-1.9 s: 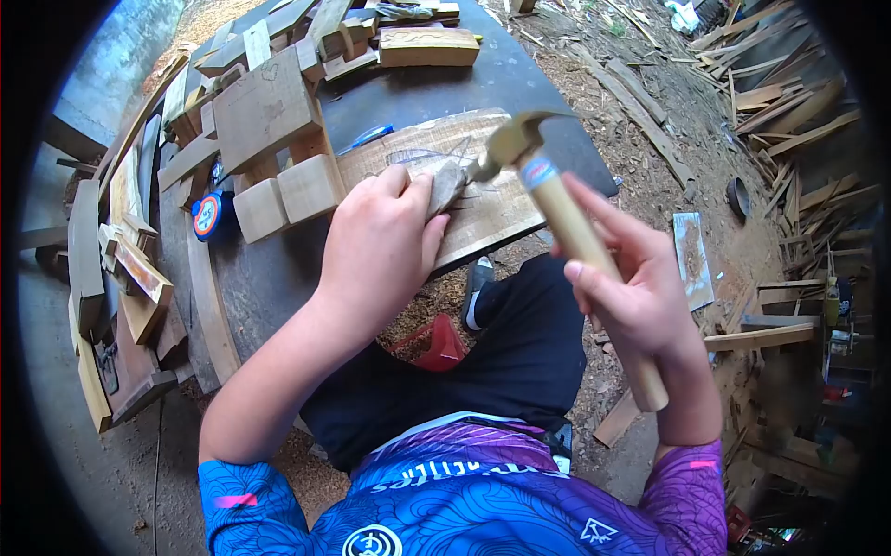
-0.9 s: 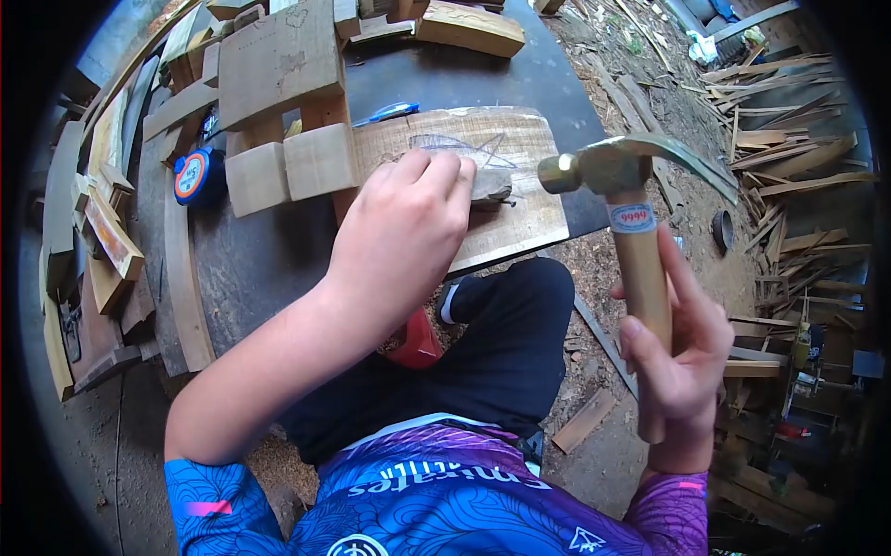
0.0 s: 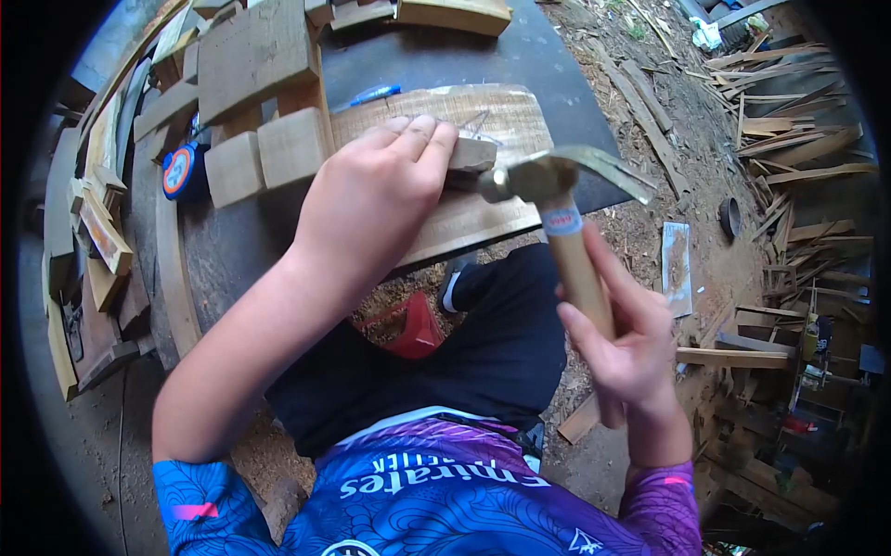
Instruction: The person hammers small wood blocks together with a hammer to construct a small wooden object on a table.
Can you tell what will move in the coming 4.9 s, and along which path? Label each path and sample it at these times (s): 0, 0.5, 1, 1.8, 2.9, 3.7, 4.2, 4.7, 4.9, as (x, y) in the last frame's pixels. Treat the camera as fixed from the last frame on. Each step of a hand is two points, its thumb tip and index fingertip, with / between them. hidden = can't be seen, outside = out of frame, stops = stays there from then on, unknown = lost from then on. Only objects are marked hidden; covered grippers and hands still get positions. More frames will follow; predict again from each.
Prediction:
claw hammer with wooden handle: (575, 261) (640, 249) (699, 240) (752, 268) (606, 258) (609, 252) (661, 232) (677, 239) (583, 234)
small wood block with nail: (459, 157) (469, 148) (492, 158) (491, 153) (487, 136) stops
left hand: (426, 166)/(436, 127) (429, 165)/(447, 123) (447, 174)/(470, 131) (452, 167)/(468, 129) (459, 138)/(467, 102) (470, 135)/(465, 96) (470, 139)/(465, 102) (469, 141)/(471, 101) (468, 135)/(475, 90)
right hand: (588, 312)/(620, 219) (628, 298)/(661, 200) (664, 296)/(697, 210) (657, 307)/(702, 223) (598, 291)/(631, 212) (601, 275)/(632, 199) (629, 273)/(680, 194) (619, 285)/(669, 205) (574, 267)/(609, 195)

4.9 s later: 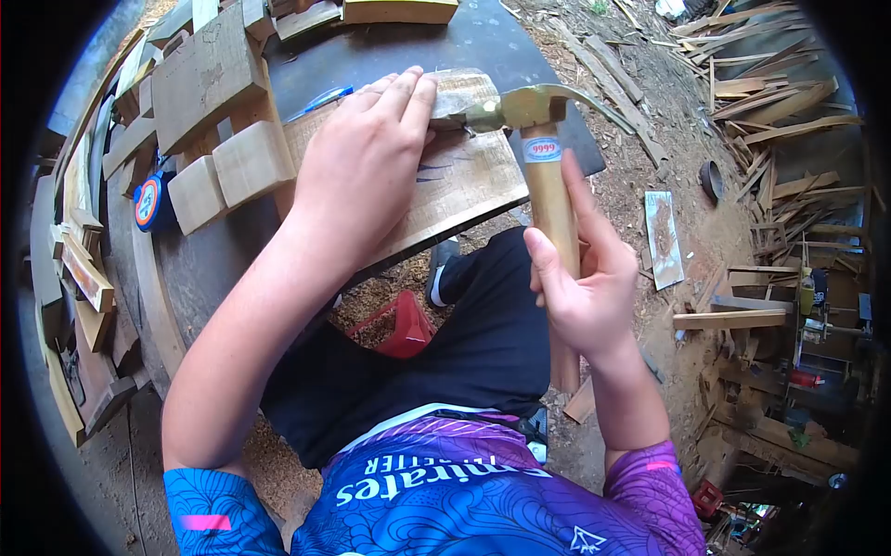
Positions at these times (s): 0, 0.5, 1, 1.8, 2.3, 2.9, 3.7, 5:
claw hammer with wooden handle: (551, 208) (577, 208) (695, 209) (686, 213) (557, 221) (558, 215) (657, 257) (583, 451)
small wood block with nail: (439, 117) (446, 112) (445, 111) (445, 108) (439, 116) (436, 115) (434, 113) (431, 508)
left hand: (421, 124)/(423, 77) (432, 111)/(433, 70) (435, 111)/(433, 77) (439, 104)/(440, 67) (440, 131)/(424, 98) (440, 125)/(409, 108) (435, 136)/(412, 105) (462, 533)/(439, 498)
right hand: (546, 243)/(574, 165) (573, 243)/(598, 161) (593, 252)/(629, 167) (632, 249)/(696, 173) (542, 248)/(579, 179) (550, 250)/(583, 178) (616, 292)/(645, 209) (588, 473)/(572, 451)

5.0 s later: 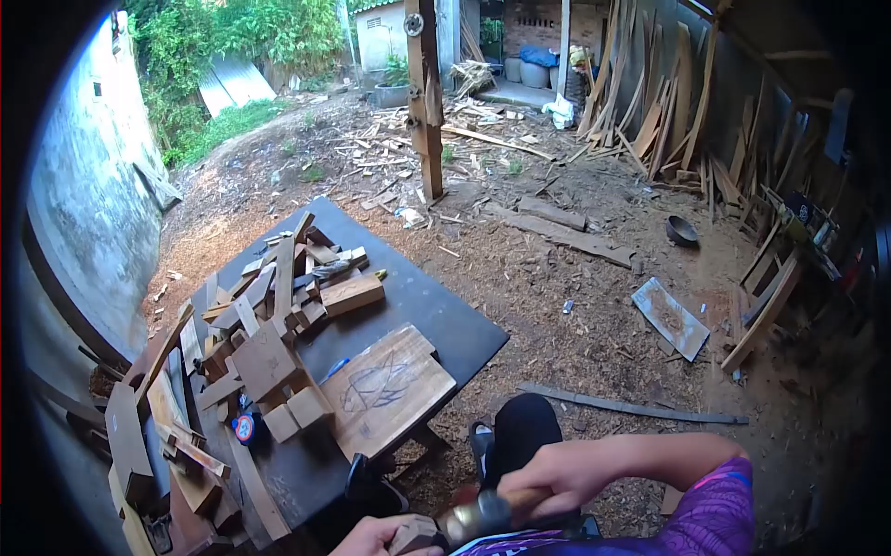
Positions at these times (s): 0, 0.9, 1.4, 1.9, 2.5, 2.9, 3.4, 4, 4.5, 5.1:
claw hammer with wooden handle: (518, 500) (451, 445) (541, 451) (542, 448) (542, 445) (543, 460) (506, 451) (452, 437) (471, 438) (527, 458)
small wood block with nail: (414, 537) (352, 479) hidden hidden (392, 521) (365, 389) (409, 411) (363, 410) (372, 381) (405, 405)
left hand: (432, 549)/(423, 537) (319, 438)/(363, 451) outside unknown
right hand: (531, 514)/(511, 503) (448, 459)/(424, 441) (511, 463)/(512, 451) unknown

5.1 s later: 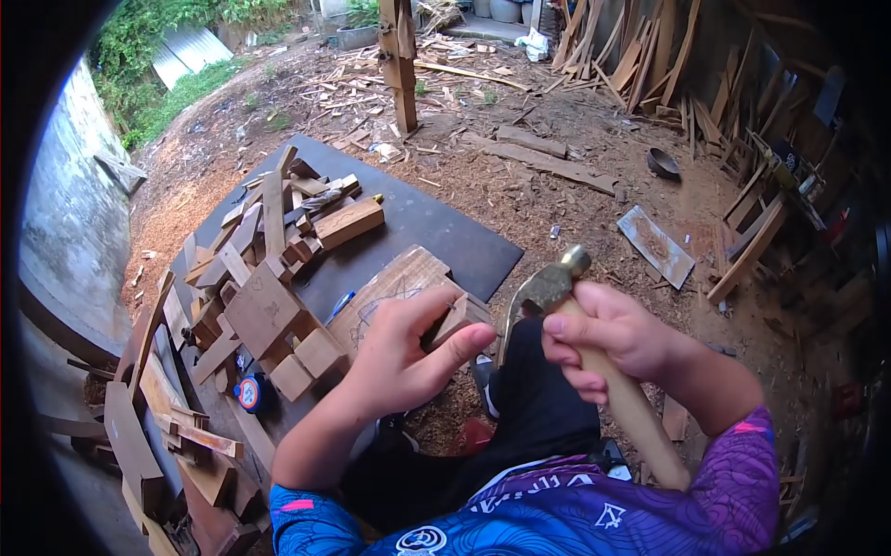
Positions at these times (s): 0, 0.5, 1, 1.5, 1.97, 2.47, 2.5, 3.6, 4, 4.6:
claw hammer with wooden handle: (601, 364) (633, 318) (566, 288) (547, 322) (630, 454) (667, 391) (659, 370) (596, 348) (608, 289) (570, 232)
small wood block with nail: (457, 322) (374, 282) (395, 333) (417, 387) (487, 536) (354, 477) (306, 470) (468, 251) (503, 234) (503, 233)
left hand: (492, 328)/(459, 334) (321, 235)/(370, 254) (353, 243)/(424, 319) (439, 337)/(457, 389) (520, 552)/(495, 544) (386, 501)/(397, 498) (365, 492)/(378, 491) (474, 270)/(462, 245) (505, 245)/(493, 234) (504, 244)/(492, 228)
right hand: (548, 327)/(542, 329) (613, 291)/(610, 281) (529, 235)/(485, 204) (537, 371)/(481, 331) (629, 492)/(591, 489) (645, 433)/(623, 421) (639, 402)/(624, 392) (582, 355)/(576, 313) (596, 285)/(601, 246) (555, 225)/(548, 188)

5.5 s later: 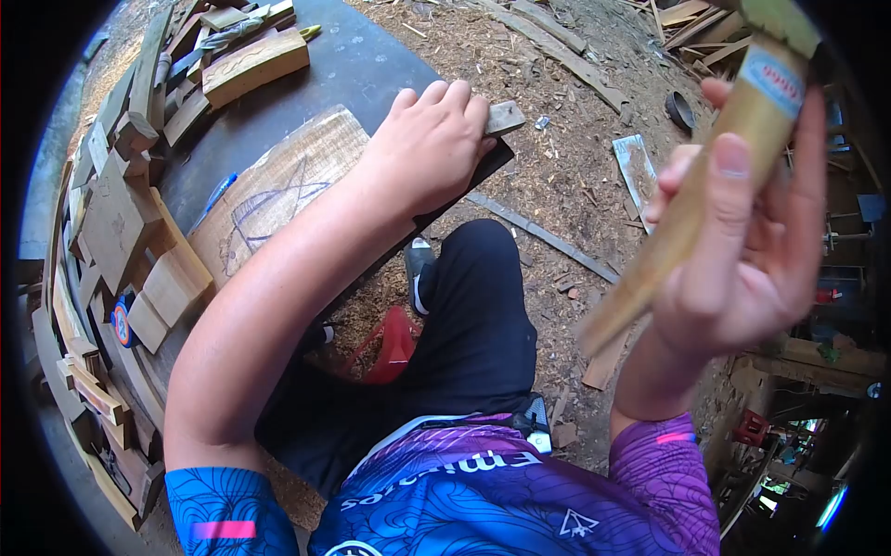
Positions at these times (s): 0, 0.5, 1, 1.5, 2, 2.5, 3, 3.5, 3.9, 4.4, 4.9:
claw hammer with wooden handle: (717, 174) (588, 198) (583, 195) (724, 196) (570, 186) (568, 197) (564, 199) (567, 206) (571, 246) (589, 295) (594, 277)
small wood block with nail: (494, 121) (497, 121) (498, 117) (499, 116) (499, 116) (499, 119) (498, 112) (499, 112) (495, 124) (490, 148) (490, 155)
left hand: (487, 142)/(472, 117) (486, 141)/(481, 99) (480, 134)/(476, 82) (476, 131)/(473, 90) (474, 132)/(475, 91) (478, 127)/(478, 90) (474, 132)/(475, 91) (480, 132)/(480, 90) (496, 147)/(489, 105) (483, 177)/(489, 135) (485, 179)/(486, 138)
right hand: (665, 130)/(695, 60) (571, 151)/(582, 92) (561, 164)/(566, 117) (692, 132)/(715, 81) (548, 141)/(561, 97) (544, 148)/(551, 108) (563, 145)/(577, 100) (543, 166)/(553, 113) (544, 184)/(565, 128) (567, 236)/(592, 173) (574, 219)/(593, 147)

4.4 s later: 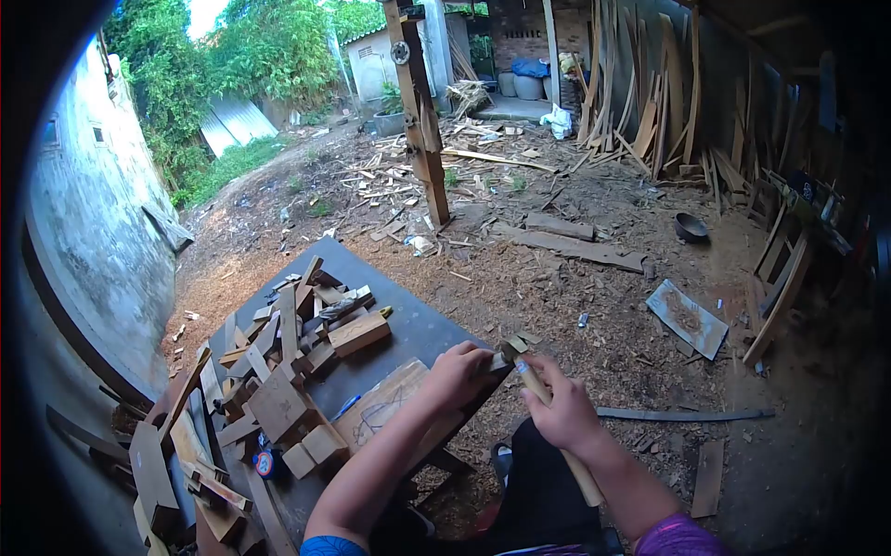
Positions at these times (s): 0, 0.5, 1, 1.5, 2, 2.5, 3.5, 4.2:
claw hammer with wooden handle: (553, 417) (547, 406) (550, 414) (543, 388) (546, 406) (545, 370) (568, 463) (544, 432)
small wood block with nail: (494, 363) (494, 367) (495, 365) (494, 366) (492, 366) (494, 366) (481, 353) (442, 471)
left hand: (495, 379)/(492, 356) (495, 380)/(490, 359) (492, 379)/(484, 362) (489, 380)/(483, 361) (492, 380)/(479, 365) (491, 381)/(479, 365) (486, 372)/(483, 351) (455, 493)/(457, 465)
right hand: (526, 391)/(529, 356) (524, 382)/(521, 344) (530, 387)/(527, 349) (531, 376)/(528, 332) (522, 385)/(520, 351) (530, 362)/(531, 320) (562, 471)/(564, 452) (524, 456)/(518, 428)

